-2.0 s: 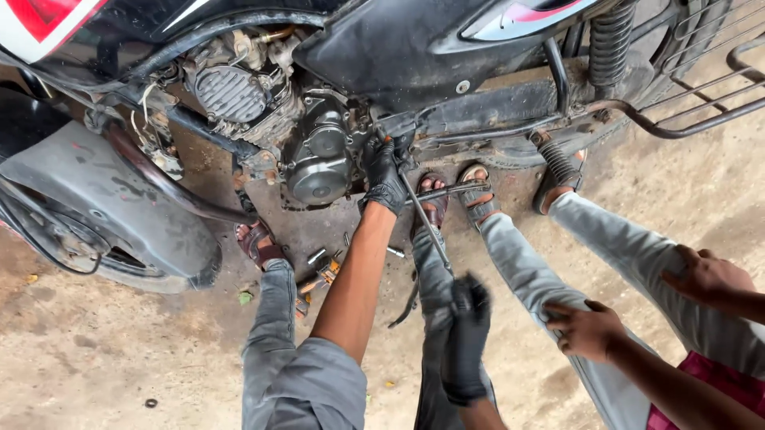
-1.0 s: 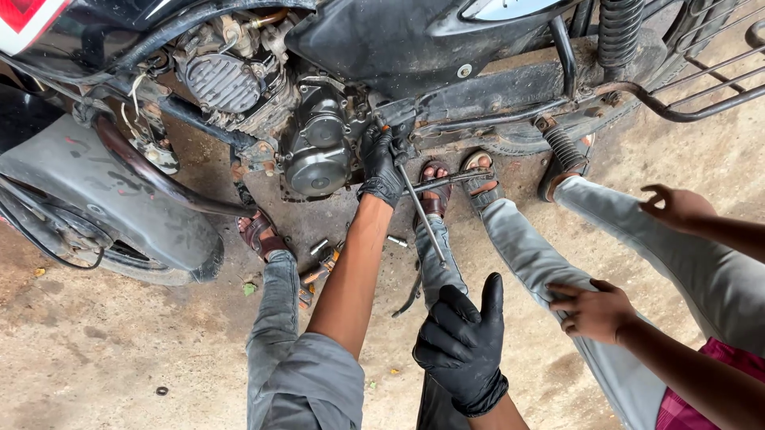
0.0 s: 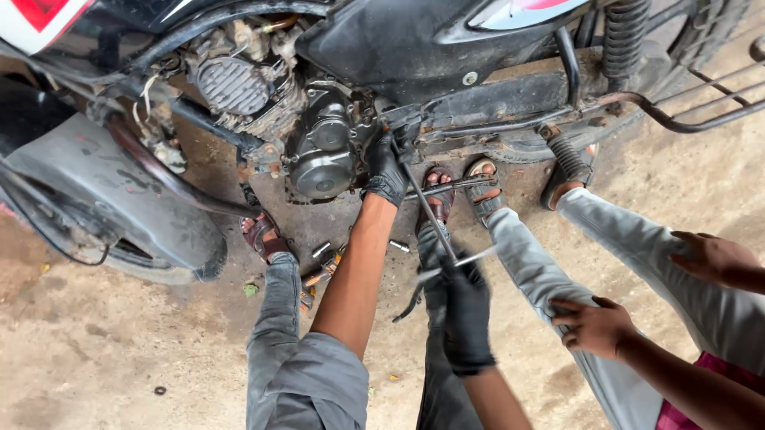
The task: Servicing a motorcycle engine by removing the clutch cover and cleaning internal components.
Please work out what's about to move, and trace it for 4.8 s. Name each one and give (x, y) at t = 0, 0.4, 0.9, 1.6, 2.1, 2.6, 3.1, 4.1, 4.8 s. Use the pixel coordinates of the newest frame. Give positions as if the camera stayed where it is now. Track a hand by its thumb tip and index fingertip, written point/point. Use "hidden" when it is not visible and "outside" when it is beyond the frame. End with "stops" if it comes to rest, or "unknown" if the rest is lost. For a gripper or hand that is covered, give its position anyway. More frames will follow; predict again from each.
metal T-handle socket wrench: (430, 213) (434, 214) (420, 225) (413, 199) (419, 218) (442, 251) (457, 214) (406, 205) (395, 213)
left hand: (390, 127)/(396, 127) (392, 131)/(399, 129) (385, 137)/(398, 136) (383, 135)/(387, 131) (390, 124)/(400, 127) (388, 124)/(399, 124) (389, 131)/(402, 141) (382, 143)/(386, 141) (377, 153)/(388, 154)
right hand: (463, 260)/(469, 238) (450, 273)/(457, 245) (454, 230)/(435, 229) (423, 223)/(414, 225) (425, 235)/(417, 239) (444, 290)/(436, 289) (468, 252)/(453, 257) (419, 221)/(405, 229) (407, 227)/(393, 228)

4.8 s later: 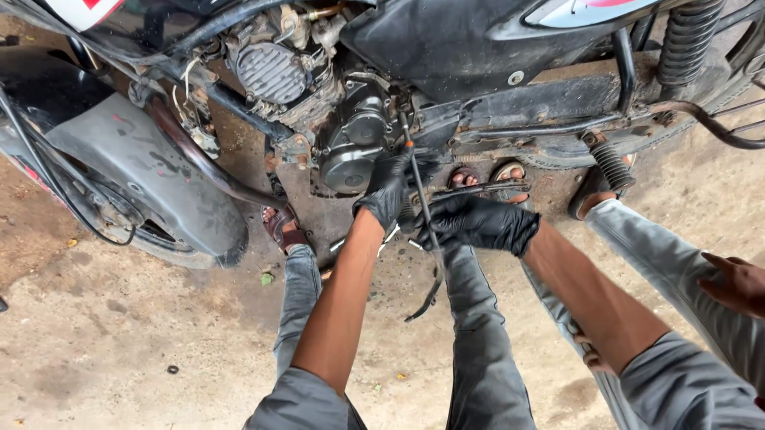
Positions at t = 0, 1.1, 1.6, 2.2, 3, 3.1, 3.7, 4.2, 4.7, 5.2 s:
metal T-handle socket wrench: (424, 209) (433, 208) (429, 208) (423, 250) (470, 302) (473, 299) (464, 287) (440, 245) (428, 229) (427, 220)
left hand: (411, 147)/(421, 149) (426, 131)/(401, 102) (417, 125)/(401, 106) (413, 146)/(405, 142) (407, 186)/(398, 180) (427, 151)/(413, 151) (421, 120)/(429, 137) (408, 131)/(403, 134) (367, 239)/(371, 247) (397, 250)/(396, 250)
right hand: (438, 224)/(421, 224) (441, 204)/(426, 210) (434, 209)/(422, 209) (426, 265)/(414, 267) (479, 340)/(475, 345) (479, 342)/(478, 343) (467, 330)/(468, 328) (450, 289)/(446, 288) (434, 259)/(431, 265) (445, 256)/(434, 262)

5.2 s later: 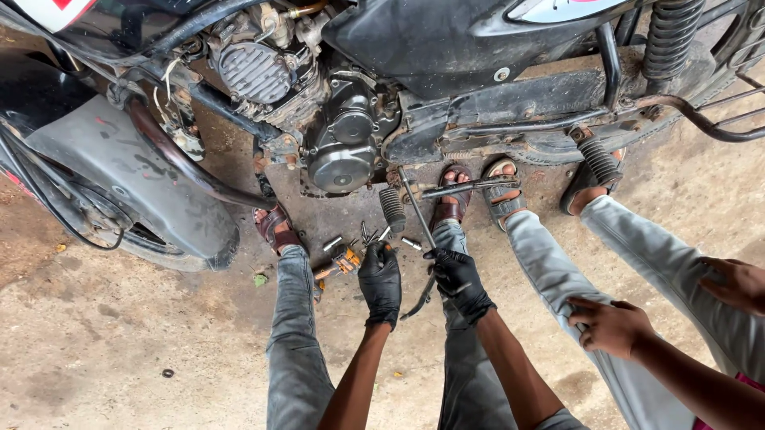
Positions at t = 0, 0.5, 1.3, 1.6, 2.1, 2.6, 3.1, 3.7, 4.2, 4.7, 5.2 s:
metal T-handle socket wrench: (420, 217) (423, 226) (415, 220) (415, 221) (421, 226) (414, 230) (417, 240) (432, 238) (447, 244) (449, 234) (448, 232)
left hand: (390, 248)/(389, 248) (438, 191)/(421, 182) (431, 259)/(410, 251) (463, 264)/(452, 237) (432, 263)/(423, 246) (412, 258)/(419, 254) (409, 278)/(418, 278) (372, 285)/(378, 279) (442, 226)/(450, 229) (445, 214)/(453, 222) (442, 207)/(449, 217)
right hand: (439, 253)/(428, 259) (439, 250)/(427, 253) (441, 247)/(428, 249) (470, 257)/(462, 244) (469, 190)/(444, 175) (424, 178)/(391, 180) (428, 284)/(440, 288) (460, 265)/(433, 270) (473, 280)/(483, 270) (487, 309)/(480, 305) (476, 292)/(482, 285)

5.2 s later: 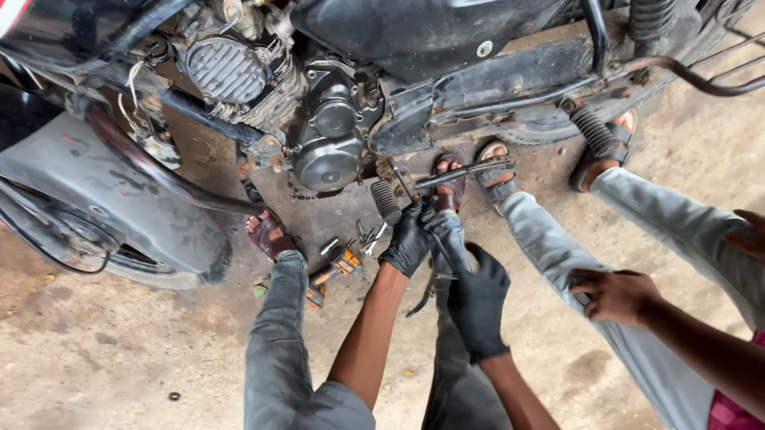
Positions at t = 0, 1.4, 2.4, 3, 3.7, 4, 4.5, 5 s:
metal T-handle socket wrench: (426, 221) (436, 226) (443, 231) (440, 232) (445, 227) (447, 231) (446, 230) (440, 227)
left hand: (421, 199)/(428, 208) (426, 196)/(437, 198) stops
right hand: (454, 276)/(460, 269) (469, 293)/(461, 294) (467, 289)/(464, 285) (474, 289)/(483, 279) (478, 288)/(477, 285) (474, 290)/(466, 284) (478, 291)/(488, 274) (480, 290)/(483, 283)

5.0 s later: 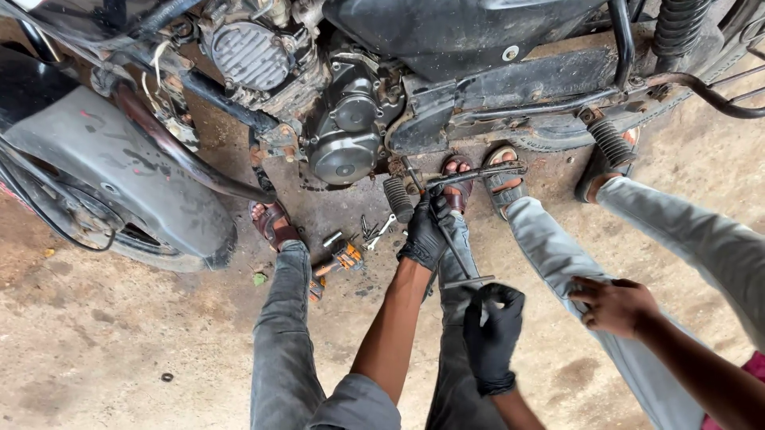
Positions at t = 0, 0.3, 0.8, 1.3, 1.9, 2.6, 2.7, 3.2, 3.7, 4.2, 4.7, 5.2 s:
metal T-handle socket wrench: (439, 225) (437, 222) (433, 227) (433, 228) (444, 233) (447, 234) (447, 234) (448, 237) (447, 240) (414, 250) (393, 263) (398, 264)
black engine sprocket cover: (421, 118) (421, 118) (421, 118) (421, 118) (421, 118) (421, 118) (421, 118) (421, 118) (421, 118) (407, 133) (411, 131) (416, 144)
left hand: (425, 191)/(438, 192) (426, 194)/(437, 193) (427, 197)/(438, 199) (426, 195)/(435, 202) (429, 195)/(441, 202) (432, 199)/(442, 206) (430, 198)/(441, 205) (431, 197)/(442, 204) (430, 197)/(440, 208) (414, 223)/(423, 234) (403, 241)/(403, 249) (403, 242)/(406, 245)
right hand: (477, 289)/(481, 282) (508, 279)/(511, 269) (578, 326)/(561, 300) (578, 325)/(556, 301) (589, 326)/(565, 294) (596, 332)/(575, 304) (594, 331)/(574, 304) (590, 336)/(571, 305) (482, 300)/(494, 280) (407, 158)/(470, 117) (390, 147)/(456, 107) (398, 177)/(472, 129)

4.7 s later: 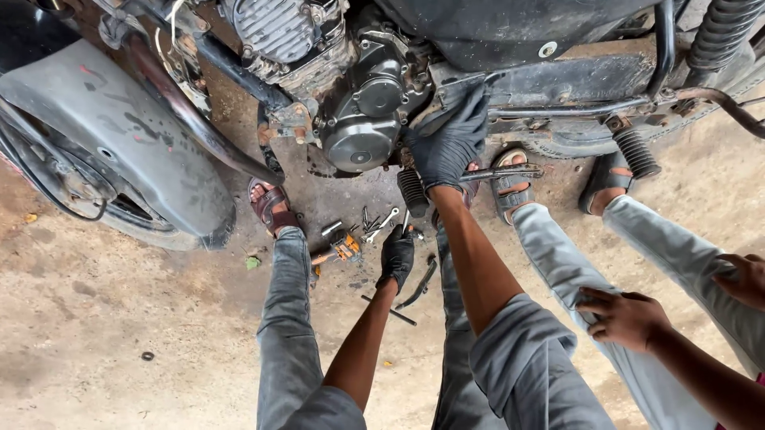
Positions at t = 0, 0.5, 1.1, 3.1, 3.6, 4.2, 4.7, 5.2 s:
metal T-handle socket wrench: (399, 248) (404, 250) (355, 253) (377, 196) (380, 190) (450, 201) (455, 188) (472, 205)
black engine sprocket cover: (445, 109) (453, 121) (452, 242) hidden hidden hidden hidden hidden
left hand: (411, 227)/(410, 234) (411, 227)/(413, 231) (364, 241)/(365, 242) (485, 303)/(460, 282) (380, 245)/(387, 240) (316, 158)/(304, 149) (392, 122)/(348, 89) (423, 99)/(364, 93)
right hand: (410, 127)/(486, 89) (418, 158)/(502, 113) (593, 300)/(567, 291) (611, 325)/(590, 295) (606, 332)/(588, 301) (599, 310)/(575, 300) (438, 245)/(433, 256) (461, 251)/(451, 265)

